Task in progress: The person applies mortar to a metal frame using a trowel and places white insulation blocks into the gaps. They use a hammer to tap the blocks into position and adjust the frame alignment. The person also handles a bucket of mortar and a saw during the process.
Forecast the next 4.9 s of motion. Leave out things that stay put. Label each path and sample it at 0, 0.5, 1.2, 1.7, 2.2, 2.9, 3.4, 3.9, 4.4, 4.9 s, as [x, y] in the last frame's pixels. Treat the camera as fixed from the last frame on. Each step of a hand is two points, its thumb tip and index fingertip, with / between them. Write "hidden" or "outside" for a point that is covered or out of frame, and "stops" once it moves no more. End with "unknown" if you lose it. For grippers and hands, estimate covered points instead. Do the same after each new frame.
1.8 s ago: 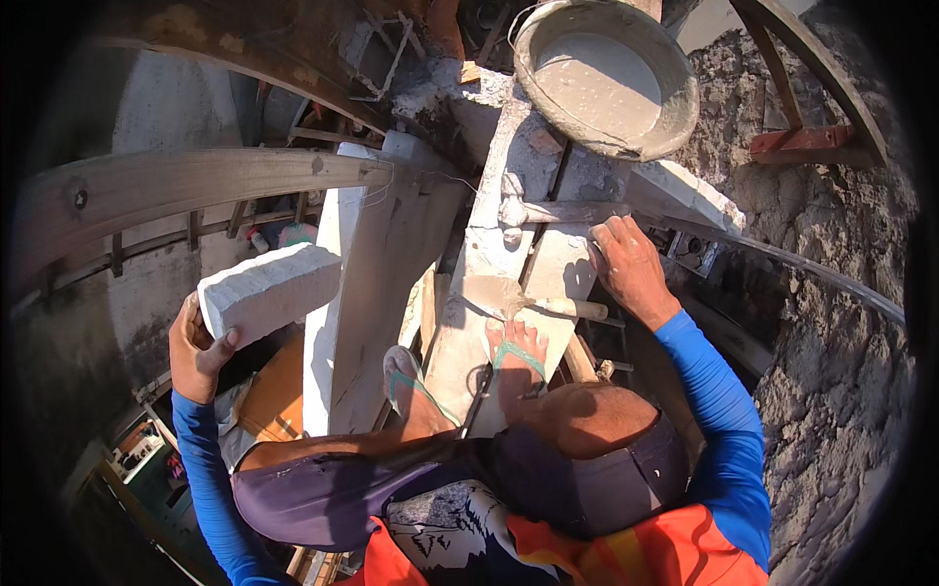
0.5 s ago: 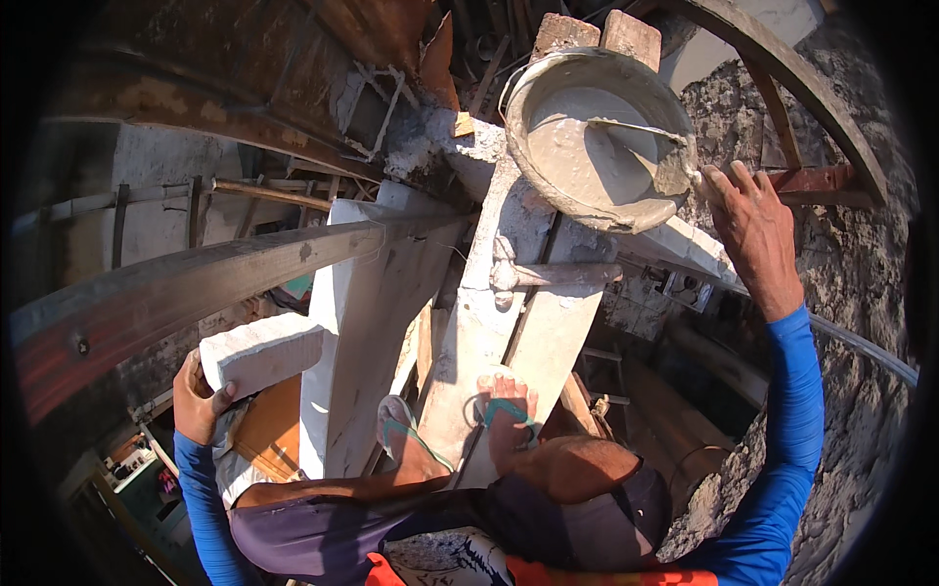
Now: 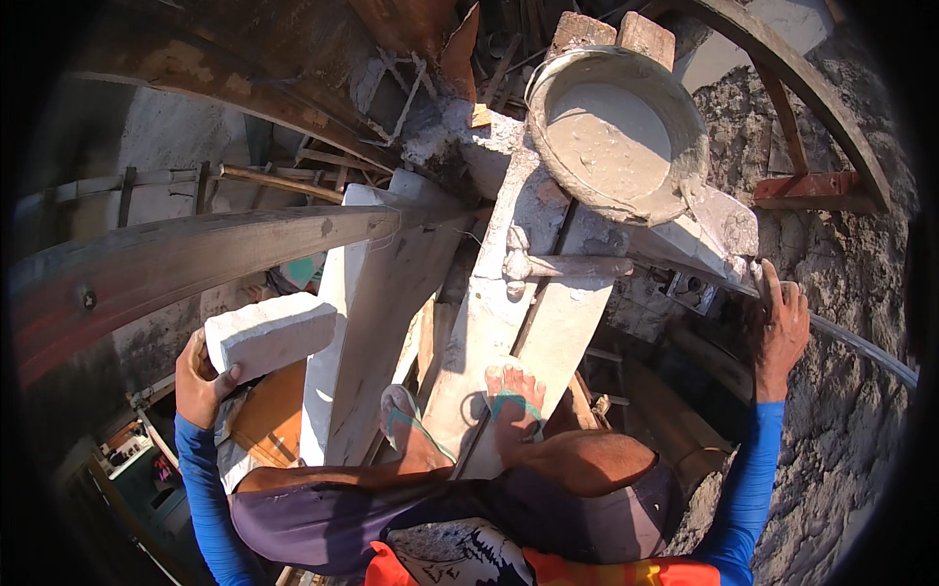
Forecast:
small white block: [271, 337] [267, 344] [268, 362] [267, 351] [270, 339] [267, 363] [274, 362] [280, 355] [279, 345] [279, 335]
trowel with pale handle: [732, 246] [464, 205] [420, 192] [625, 168] [661, 163] [432, 196] [419, 192] [423, 189] [450, 219] [662, 167]
left hand: [239, 370]/[227, 324] [236, 378]/[221, 333] [240, 398]/[225, 355] [241, 384]/[227, 343] [239, 369]/[228, 328] [240, 391]/[225, 356] [246, 389]/[232, 355] [250, 382]/[236, 348] [249, 371]/[236, 336] [247, 366]/[235, 326]
right hand: [763, 300]/[770, 260] [509, 254]/[501, 216] [446, 218]/[450, 213] [694, 270]/[691, 222] [729, 184]/[715, 189] [471, 225]/[478, 227] [454, 227]/[453, 216] [461, 234]/[466, 226] [496, 292]/[484, 249] [711, 191]/[703, 174]

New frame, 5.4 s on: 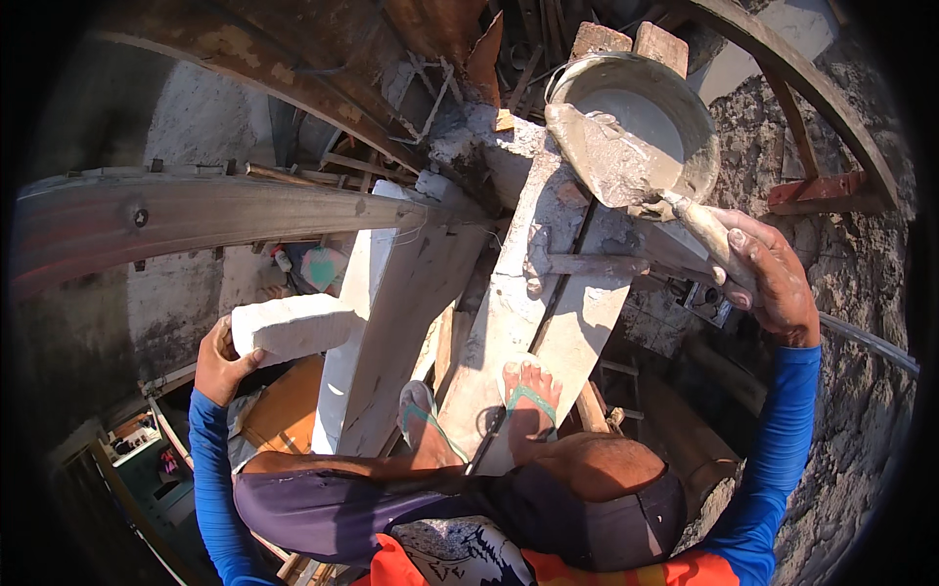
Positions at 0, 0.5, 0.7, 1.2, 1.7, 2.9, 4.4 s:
small white block: [293, 328] [280, 353] [280, 362] [279, 364] [281, 351] [257, 278] [375, 156]
trowel with pale handle: [640, 179] [446, 195] [442, 194] [443, 190] [450, 194] [456, 192] [551, 309]
left hand: [262, 354]/[251, 315] [251, 383]/[237, 347] [251, 392]/[238, 357] [250, 394]/[237, 360] [250, 381]/[237, 347] [214, 308]/[209, 286] [367, 154]/[340, 157]
right hand: [746, 234]/[710, 216] [476, 237]/[472, 209] [466, 228]/[458, 199] [471, 222]/[468, 206] [471, 231]/[468, 212] [478, 227]/[483, 214] [599, 397]/[595, 353]

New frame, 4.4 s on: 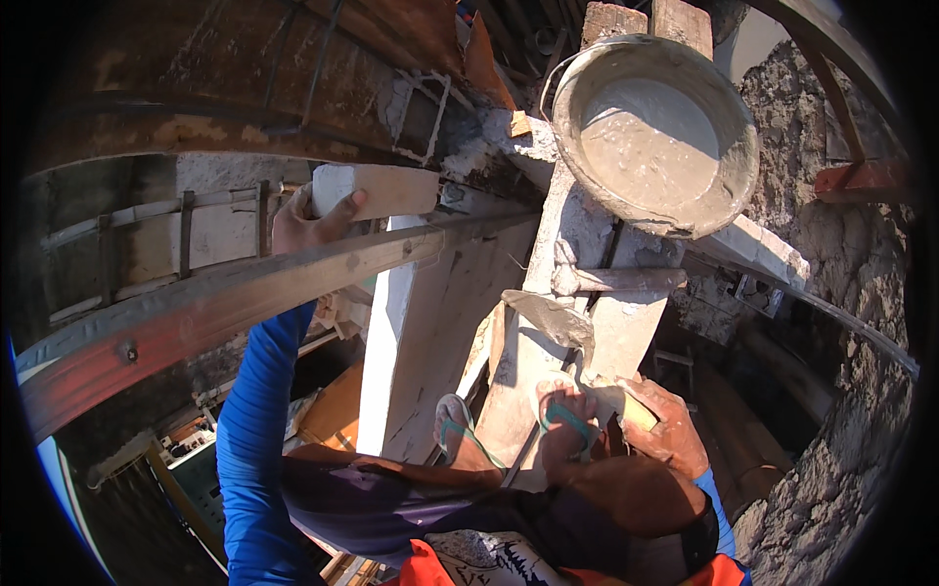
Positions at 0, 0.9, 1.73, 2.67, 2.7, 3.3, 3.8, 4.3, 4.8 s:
small white block: [377, 190] [428, 184] [431, 190] [440, 172] [445, 173] [430, 181] [393, 202] [427, 186] [432, 180]
trowel with pale handle: [575, 337] [589, 352] [586, 347] [572, 337] stops
mortar-covered hammer: [603, 278] [603, 278] [603, 278] [603, 278] [603, 278] [627, 263] [630, 267] [603, 239] [638, 254]
left hand: [366, 193]/[344, 194] [430, 190]/[403, 188] [438, 199]/[405, 188] [440, 177]/[430, 170] [440, 178]/[429, 171] [403, 172]/[410, 171] [357, 202]/[366, 198] [414, 178]/[410, 165] [453, 202]/[412, 168]
right hand: [626, 426]/[624, 380] [635, 436]/[635, 397] [643, 381]/[643, 355] [647, 303]/[632, 260] [645, 300]/[632, 256] [657, 289]/[657, 244] [653, 289]/[655, 252] [631, 270]/[628, 250] [665, 278]/[674, 250]

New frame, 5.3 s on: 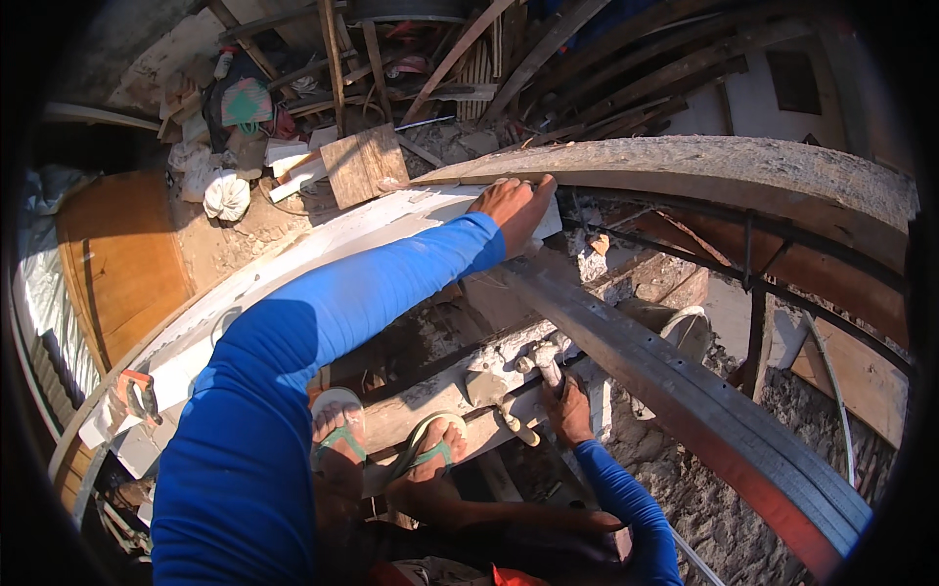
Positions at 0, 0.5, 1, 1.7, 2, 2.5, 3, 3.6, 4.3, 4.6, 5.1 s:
mortar-covered hammer: [549, 366] [590, 361] [572, 256] [580, 246] [575, 245] [564, 232] [559, 219] [559, 205] [563, 216] [567, 239] [610, 436]
left hand: [529, 234]/[542, 181] [532, 244]/[547, 181] [524, 222]/[543, 179] [518, 190]/[517, 160] [546, 204]/[541, 189] [537, 208]/[532, 184] [537, 207]/[530, 185] [528, 203]/[527, 181] [530, 199]/[528, 181] [531, 199]/[527, 179] [529, 188]/[526, 173]
right hand: [546, 389]/[560, 380] [578, 376]/[590, 352] [568, 315]/[582, 290] [572, 306]/[587, 283] [569, 290]/[585, 269] [565, 277]/[581, 258] [567, 278]/[581, 261] [567, 266]/[580, 251] [570, 271]/[582, 254] [571, 285]/[581, 269] [579, 337]/[591, 316]

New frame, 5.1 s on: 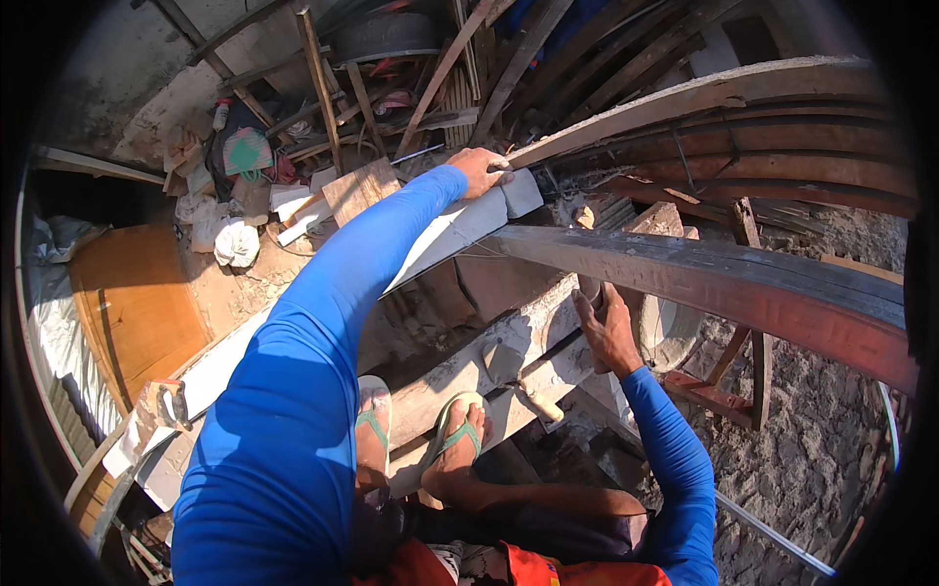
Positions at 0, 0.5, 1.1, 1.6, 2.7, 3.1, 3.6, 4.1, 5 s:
mortar-covered hammer: [590, 287] [575, 353] stops
hand saw: [154, 412] [154, 412] [154, 412] [154, 412] [144, 423] [142, 503] [237, 567] [255, 575] hidden
left hand: [514, 176]/[510, 166] [406, 189]/[408, 174] [362, 310]/[370, 291] [322, 332]/[330, 308] [194, 381]/[174, 374] [181, 484]/[157, 476] [283, 565]/[266, 559] [306, 579]/[279, 575] [469, 246]/[478, 229]
right hand: [580, 297]/[588, 279] [561, 352]/[575, 327] [562, 356]/[576, 346] [524, 244]/[524, 235] [547, 229]/[533, 226] [546, 228]/[534, 225] [543, 227]/[531, 224] [520, 233]/[513, 220] [531, 287]/[529, 276]

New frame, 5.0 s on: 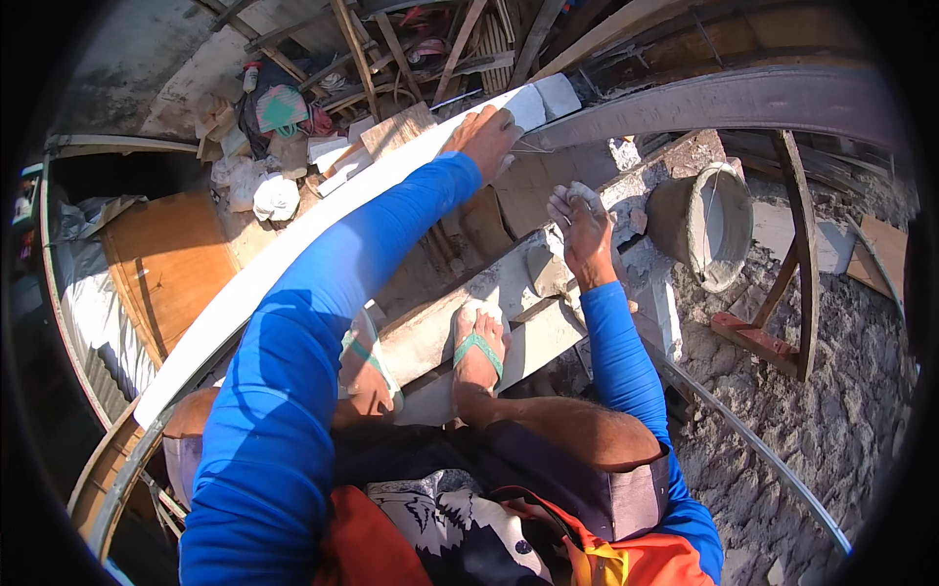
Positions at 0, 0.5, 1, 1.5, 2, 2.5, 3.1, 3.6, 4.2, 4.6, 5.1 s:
left hand: [508, 150]/[516, 134] [515, 153]/[506, 148] [524, 154]/[512, 152] [526, 142]/[522, 136] [522, 138]/[515, 141] [545, 141]/[536, 138] [541, 160]/[533, 155] [541, 123]/[547, 119] [521, 118]/[529, 107] [551, 108]/[551, 107] [537, 116]/[538, 115]
right hand: [573, 194]/[571, 185] [548, 167]/[550, 163] [555, 156]/[556, 152] [558, 157]/[564, 151] [556, 157]/[566, 149] [556, 157]/[561, 148] [563, 159]/[562, 152] [568, 150]/[567, 138] [563, 138]/[555, 128] [587, 127]/[584, 114] [597, 155]/[600, 137]

